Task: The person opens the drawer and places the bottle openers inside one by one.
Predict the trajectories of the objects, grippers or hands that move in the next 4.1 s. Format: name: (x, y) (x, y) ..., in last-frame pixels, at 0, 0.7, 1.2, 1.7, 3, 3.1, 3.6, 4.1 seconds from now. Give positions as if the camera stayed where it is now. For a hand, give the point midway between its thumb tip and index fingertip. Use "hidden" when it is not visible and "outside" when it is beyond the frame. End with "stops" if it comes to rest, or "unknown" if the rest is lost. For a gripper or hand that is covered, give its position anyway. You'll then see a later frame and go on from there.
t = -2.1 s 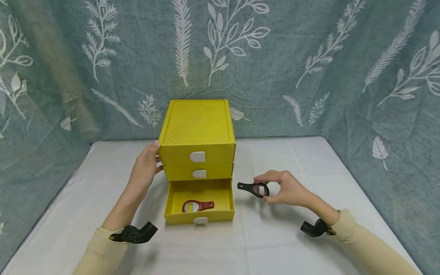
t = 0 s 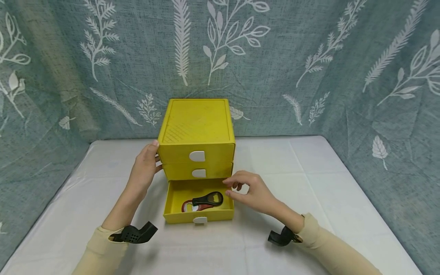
yellow drawer with white handle: (199, 206) (199, 206) (199, 206) (199, 206) (197, 203) (197, 202) (198, 197) (199, 190)
right hand: (217, 187) (213, 203) (205, 214) (197, 217) (194, 208) (194, 208) (195, 200) (196, 190)

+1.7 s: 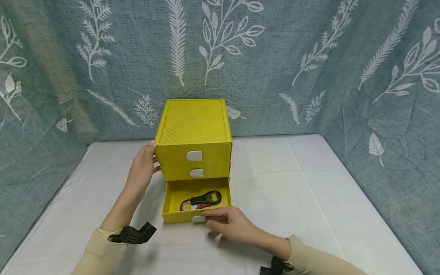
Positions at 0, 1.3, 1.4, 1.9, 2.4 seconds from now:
yellow drawer with white handle: (197, 205) (195, 202) (195, 201) (196, 196) (197, 189)
right hand: (195, 217) (192, 208) (192, 207) (194, 200) (194, 190)

